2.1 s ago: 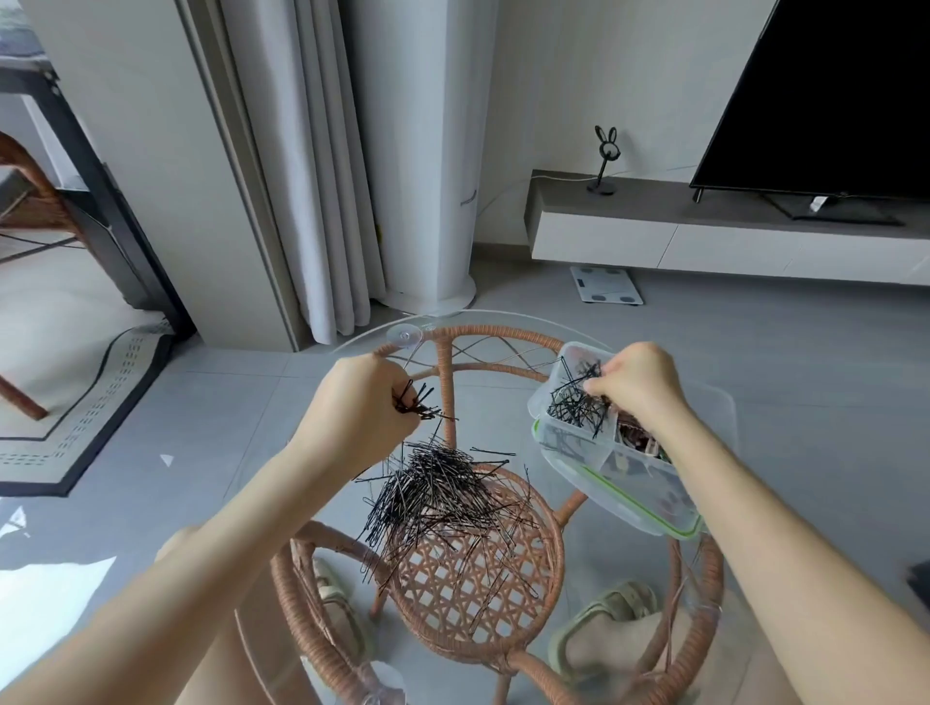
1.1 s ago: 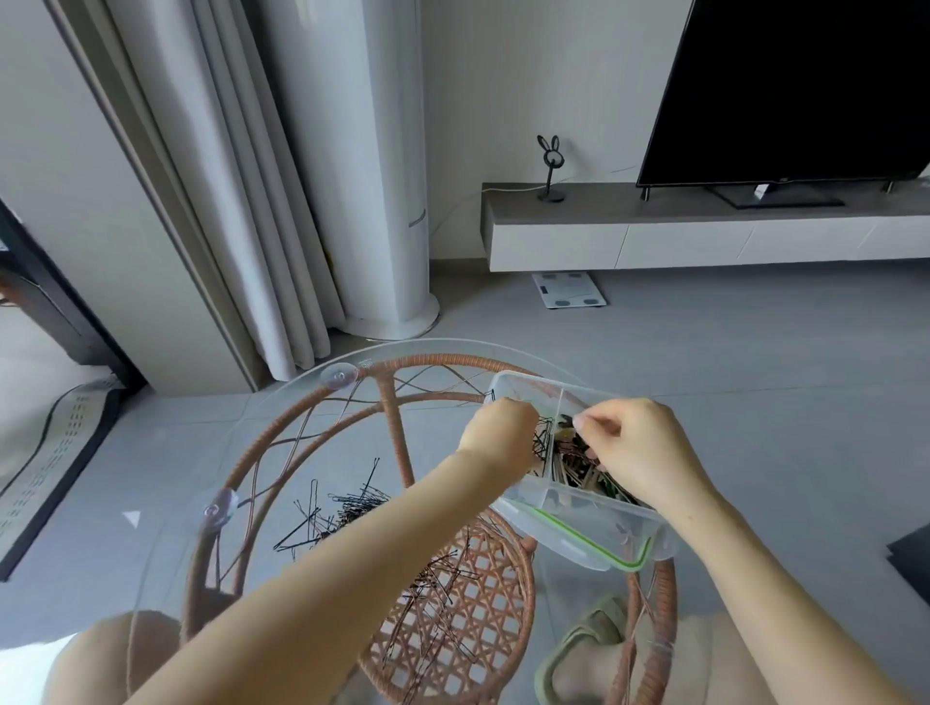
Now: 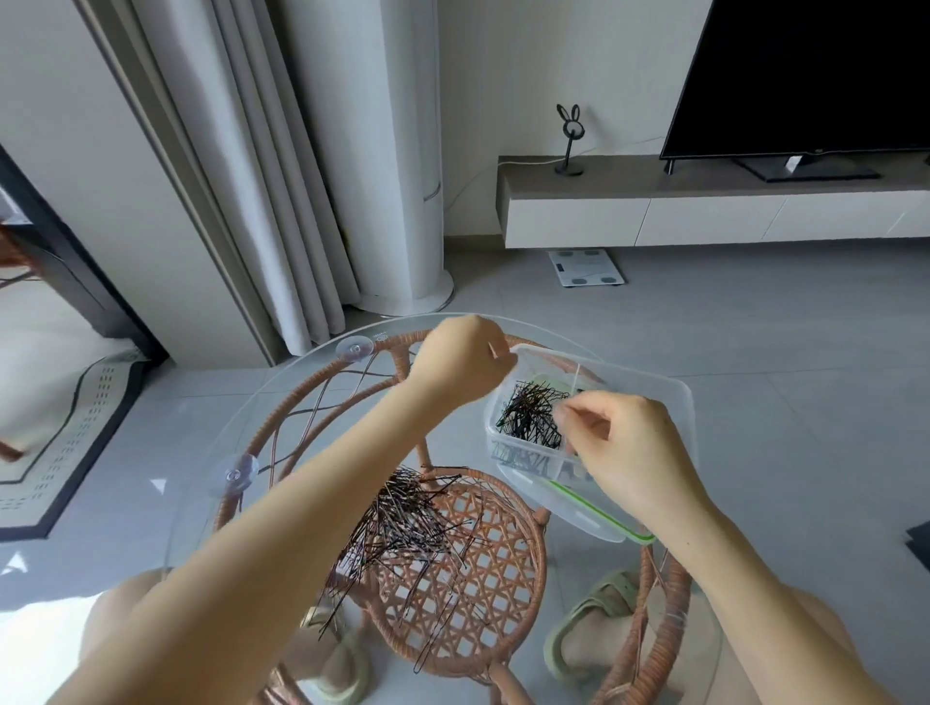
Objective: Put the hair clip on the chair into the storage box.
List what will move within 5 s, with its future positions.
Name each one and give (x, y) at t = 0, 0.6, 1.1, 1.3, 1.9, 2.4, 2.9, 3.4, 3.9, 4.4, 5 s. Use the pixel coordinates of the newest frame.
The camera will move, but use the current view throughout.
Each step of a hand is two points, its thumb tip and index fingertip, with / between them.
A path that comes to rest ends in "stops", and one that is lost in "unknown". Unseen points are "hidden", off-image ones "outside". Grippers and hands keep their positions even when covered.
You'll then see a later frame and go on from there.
pile of black hairpins: (400, 520) (385, 518) (378, 524) (373, 536) (364, 554) (379, 535) (371, 532) (386, 542) stops
small bunch of black hairpins: hidden hidden hidden hidden hidden hidden hidden (325, 504) (342, 444) (459, 370) (578, 342)
left hand: (511, 350)/(506, 358) (364, 461)/(349, 426) (364, 424)/(384, 419) (356, 449)/(383, 455) (345, 664)/(302, 517) (374, 578)/(337, 552) (328, 554)/(301, 573) (315, 516)/(300, 523) (332, 461)/(320, 468) (440, 384)/(432, 398) (533, 352)/(537, 351)
right hand: (557, 409)/(549, 413) (412, 494)/(449, 445) (398, 424)/(400, 400) (392, 445)/(385, 431) (449, 666)/(448, 498) (396, 568)/(392, 488) (422, 530)/(418, 513) (459, 471)/(459, 470) (545, 387)/(558, 391) (528, 394)/(536, 408) (570, 385)/(562, 386)

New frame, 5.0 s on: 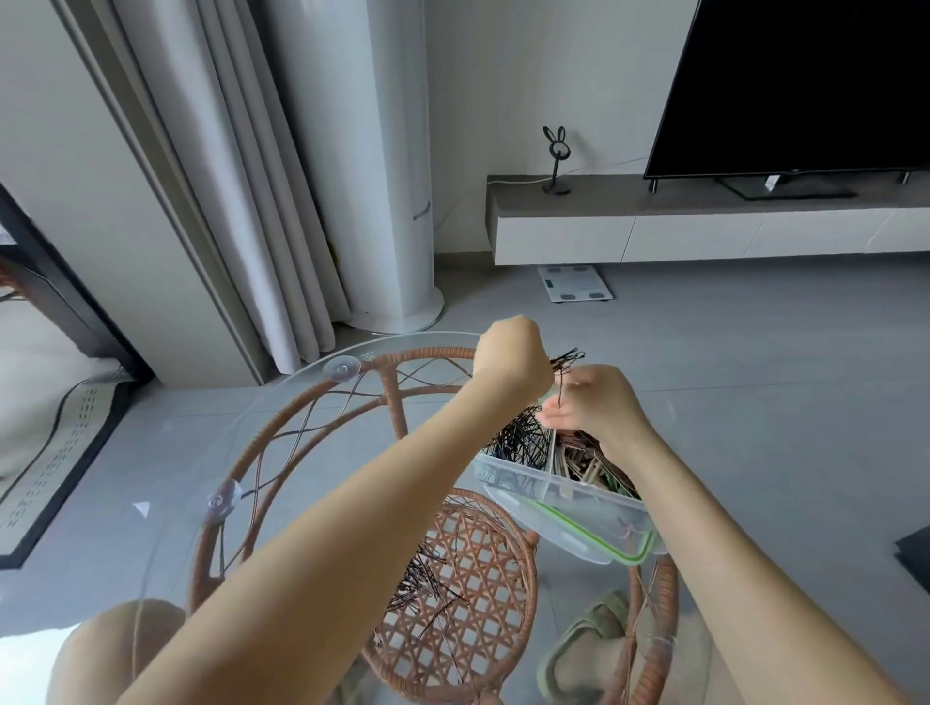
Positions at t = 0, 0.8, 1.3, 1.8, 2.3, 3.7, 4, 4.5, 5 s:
pile of black hairpins: (414, 579) (414, 579) (414, 579) (367, 553) (381, 585) (371, 567) (378, 572) stops
small bunch of black hairpins: hidden hidden hidden hidden hidden hidden (314, 548) (307, 521) (437, 420)
left hand: (520, 370)/(523, 370) (475, 366)/(482, 375) (326, 591)/(298, 534) (337, 494)/(345, 487) (352, 509)/(372, 503) (331, 566)/(307, 584) (327, 534)/(308, 546) (323, 501)/(305, 516) (442, 403)/(432, 418)
right hand: (557, 403)/(549, 404) (559, 395)/(547, 402) (434, 628)/(459, 540) (394, 476)/(393, 461) (392, 528)/(383, 521) (437, 551)/(435, 521) (460, 519)/(454, 495) (537, 409)/(543, 425) (561, 413)/(547, 429)

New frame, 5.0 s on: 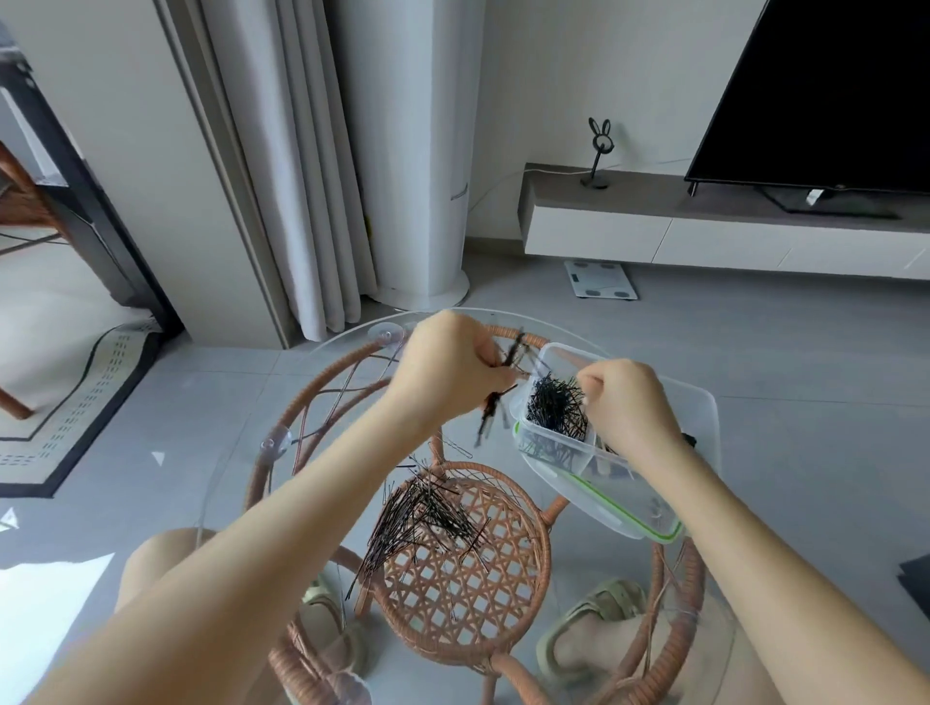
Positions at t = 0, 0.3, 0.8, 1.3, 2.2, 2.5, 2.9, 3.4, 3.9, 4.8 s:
pile of black hairpins: (421, 517) (421, 517) (421, 517) (424, 510) (428, 535) (436, 536) (426, 539) (423, 532) (436, 534) (436, 535)
small bunch of black hairpins: (500, 385) (577, 361) hidden hidden hidden hidden hidden hidden hidden hidden
left hand: (506, 370)/(496, 383) (554, 371)/(555, 378) (560, 361)/(535, 368) (401, 436)/(406, 417) (432, 560)/(417, 475) (415, 498)/(432, 474) (362, 604)/(396, 490) (408, 540)/(417, 501) (389, 505)/(397, 501) (436, 384)/(432, 373)
right hand: (612, 394)/(602, 406) (665, 387)/(653, 404) (633, 386)/(626, 400) (460, 456)/(473, 417) (434, 642)/(475, 487) (418, 547)/(442, 479) (443, 607)/(490, 502) (447, 532)/(454, 522) (479, 511)/(489, 523) (565, 370)/(577, 393)

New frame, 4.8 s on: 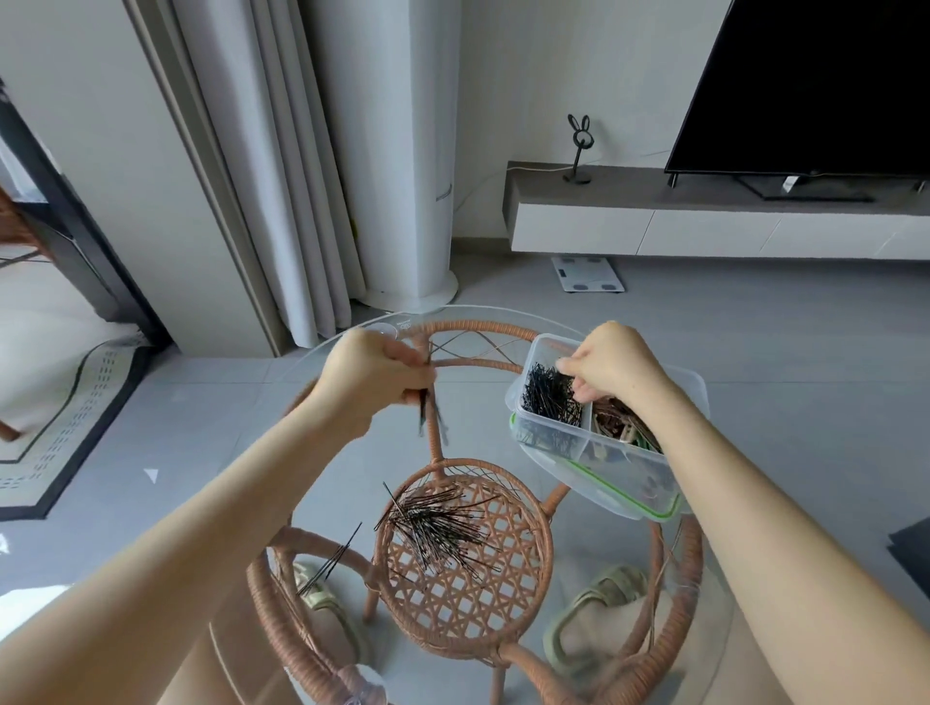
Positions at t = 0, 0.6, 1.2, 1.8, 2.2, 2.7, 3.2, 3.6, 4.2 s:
left hand: (433, 377)/(429, 367) (568, 363)/(560, 363) (512, 358)/(510, 365) (387, 540)/(381, 520) (394, 559)/(413, 460) (414, 548)/(420, 489) (428, 518)/(430, 508) (424, 509)/(422, 506) (515, 363)/(504, 384)
right hand: (558, 359)/(571, 380) (621, 354)/(621, 359) (550, 404)/(555, 414) (412, 563)/(438, 486) (439, 598)/(470, 475) (444, 520)/(452, 513) (516, 454)/(526, 466) (561, 379)/(572, 394) (611, 343)/(613, 371)

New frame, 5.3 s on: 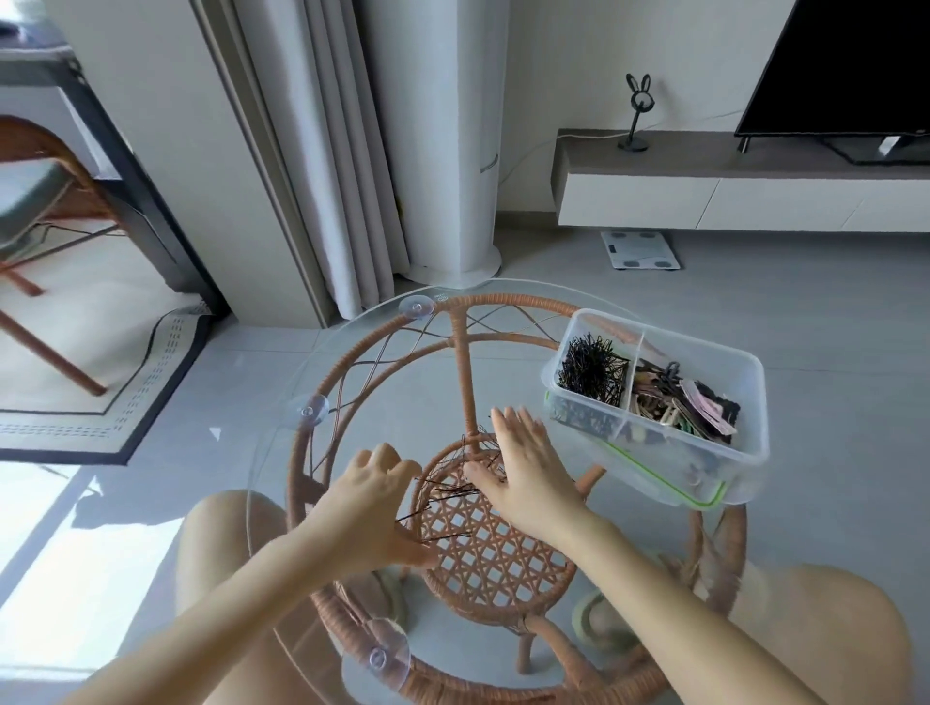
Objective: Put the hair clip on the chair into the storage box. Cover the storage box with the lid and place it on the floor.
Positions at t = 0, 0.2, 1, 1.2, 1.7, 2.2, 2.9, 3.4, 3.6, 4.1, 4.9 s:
clear plastic storage box: (658, 403) (658, 403) (658, 403) (658, 403) (658, 403) (658, 403) (658, 403) (658, 403) (658, 403) (655, 400) (454, 480)
pile of black hairpins: (450, 494) (442, 500) (439, 513) (439, 512) (433, 513) (449, 518) (480, 516) (519, 391) (601, 355) hidden hidden
left hand: (445, 555)/(426, 464) (443, 523)/(437, 478) (404, 509)/(406, 514) (420, 510)/(417, 489) (414, 523)/(460, 478) (448, 520)/(463, 481) (449, 496)/(463, 486) (516, 376)/(515, 396) (574, 346)/(577, 357) (556, 351)/(546, 366) (354, 459)/(349, 464)
right hand: (466, 459)/(493, 400) (457, 498)/(458, 440) (418, 527)/(457, 483) (432, 516)/(457, 483) (490, 505)/(468, 485) (605, 370)/(626, 400) (505, 518)/(528, 507) (590, 410)/(596, 429) (624, 361)/(618, 381) (746, 413)/(759, 435) (573, 446)/(587, 488)

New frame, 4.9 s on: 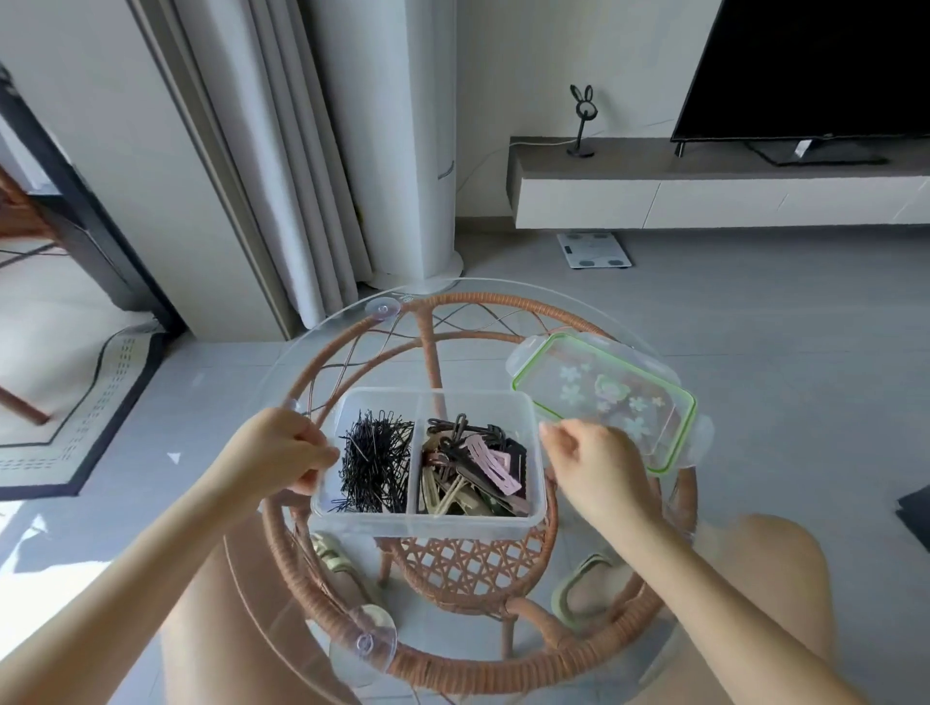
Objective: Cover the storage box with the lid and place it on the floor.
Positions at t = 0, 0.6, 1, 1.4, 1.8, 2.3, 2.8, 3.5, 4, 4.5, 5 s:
clear plastic storage box: (430, 462) (443, 460) (443, 460) (443, 460) (443, 460) (443, 460) (443, 460) (440, 456) (434, 456) (438, 463) (441, 447)
green-rimmed lid with flower print: (604, 400) (560, 306) (456, 434) (457, 448) (454, 452) (444, 443) (447, 444) (448, 448) (441, 449) (446, 454) (446, 438)
left hand: (331, 454)/(327, 459) (382, 369)/(357, 341) (369, 398)/(341, 429) (361, 419)/(322, 459) (360, 424)/(322, 460) (347, 415)/(322, 452) (354, 421)/(336, 451) (349, 415)/(317, 476) (346, 408)/(320, 466) (344, 406)/(333, 465) (375, 369)/(351, 414)
right hand: (540, 425)/(554, 462) (640, 258)/(632, 272) (486, 330)/(484, 350) (471, 351)/(477, 366) (519, 379)/(531, 356) (528, 397)/(538, 370) (528, 401)/(539, 370) (530, 401)/(567, 454) (533, 402)/(557, 466) (511, 458)/(551, 494) (506, 466)/(539, 531)

